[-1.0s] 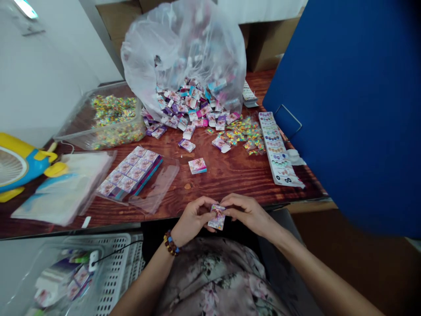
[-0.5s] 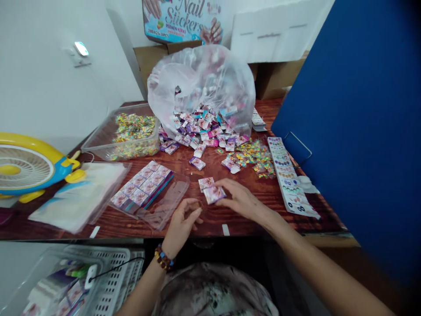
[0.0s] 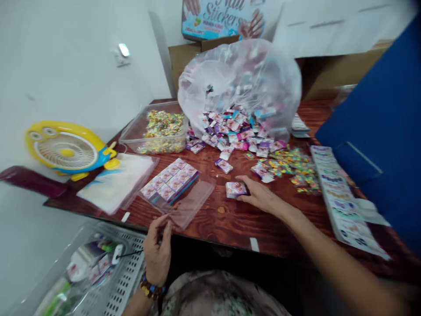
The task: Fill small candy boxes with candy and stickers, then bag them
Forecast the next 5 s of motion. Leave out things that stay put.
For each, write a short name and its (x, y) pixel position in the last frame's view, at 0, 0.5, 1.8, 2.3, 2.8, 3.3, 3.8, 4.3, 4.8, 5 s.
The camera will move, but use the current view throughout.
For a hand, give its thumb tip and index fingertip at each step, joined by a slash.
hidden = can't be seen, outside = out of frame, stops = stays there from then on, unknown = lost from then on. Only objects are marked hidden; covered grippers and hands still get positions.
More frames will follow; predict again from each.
small purple candy box: (236, 187) (197, 202) (166, 210) (164, 211) (161, 210) (159, 211) (160, 209) (159, 209) (154, 204) (155, 203)
short stack of candy boxes: (235, 193) (198, 209) (169, 216) (166, 218) (165, 217) (163, 217) (164, 216) (163, 216) hidden hidden
left hand: (169, 226)/(166, 217) (172, 220)/(164, 222) (162, 228)/(165, 233) (163, 229)/(166, 234) (162, 229)/(166, 234) (162, 229)/(166, 235) (155, 219)/(156, 218) (156, 222)/(158, 224) stops
right hand: (238, 196)/(234, 181) (204, 210)/(197, 199) (170, 221)/(169, 207) (172, 219)/(169, 212) (166, 220)/(165, 213) (168, 214)/(169, 217) (166, 217)/(170, 218) (168, 216)/(169, 216) (166, 219)/(158, 218) (165, 220)/(156, 221)

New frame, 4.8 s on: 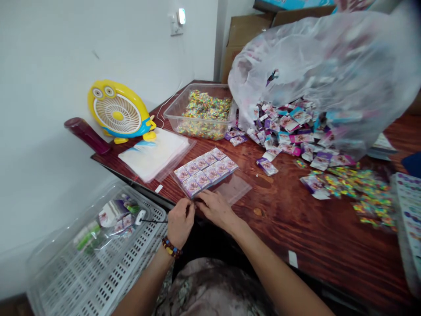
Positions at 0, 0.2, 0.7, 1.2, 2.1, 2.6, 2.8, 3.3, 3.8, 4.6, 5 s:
clear plastic bag of candy boxes: (208, 175) (208, 174) (206, 177) (239, 190) (237, 191) (242, 189) (243, 189) (249, 192) stops
left hand: (192, 205)/(194, 209) (192, 204)/(194, 207) (196, 204)/(189, 202) (204, 203)/(206, 199) (271, 228)/(280, 220) (269, 226)/(278, 220) (256, 229)/(263, 224) (202, 210)/(199, 211) (204, 210)/(201, 212) (206, 213)/(201, 206) (205, 212)/(200, 205)
right hand: (200, 203)/(192, 199) (200, 204)/(191, 201) (225, 194)/(223, 185) (258, 238)/(254, 227) (293, 238)/(288, 245) (292, 238)/(289, 245) (290, 239)/(287, 244) (287, 235)/(281, 232) (204, 215)/(203, 216) (205, 220)/(203, 221) (202, 216)/(201, 216)

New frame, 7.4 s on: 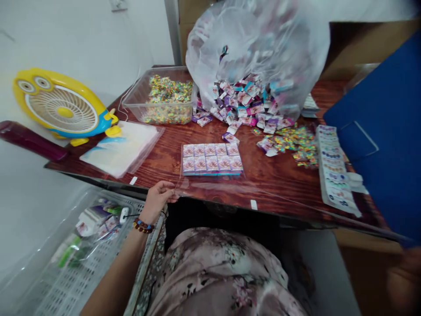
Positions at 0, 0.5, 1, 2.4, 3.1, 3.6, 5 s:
clear plastic bag of candy boxes: (212, 163) (213, 164) (212, 163) (214, 158) (214, 156) stops
left hand: (178, 189)/(174, 187) (174, 192)/(172, 187) (185, 197)/(193, 192) (190, 184)/(194, 185) (192, 167)/(193, 169) (191, 162)/(192, 165) (193, 161)/(193, 165)

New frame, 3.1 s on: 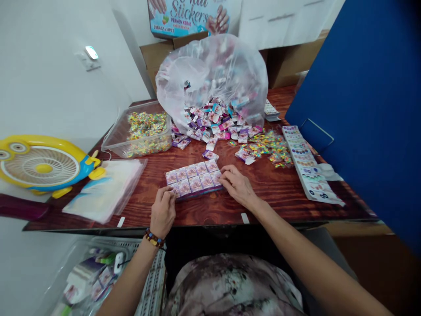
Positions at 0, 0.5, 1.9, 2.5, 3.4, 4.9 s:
left hand: (174, 196)/(176, 198) (174, 190)/(176, 193) (175, 189)/(176, 193) (175, 188)/(176, 192) (164, 193)/(165, 199) (212, 176)/(216, 170)
right hand: (221, 179)/(222, 182) (218, 175)/(222, 177) (214, 160)/(215, 161) (193, 198)/(187, 188) (188, 203)/(179, 186) (219, 160)/(220, 167)

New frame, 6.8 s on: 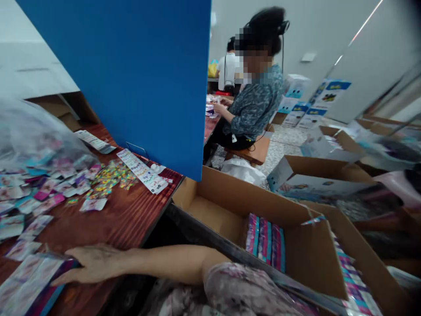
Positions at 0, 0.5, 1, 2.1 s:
clear plastic bag of candy boxes: (32, 285) (153, 243) (234, 214) (229, 222)

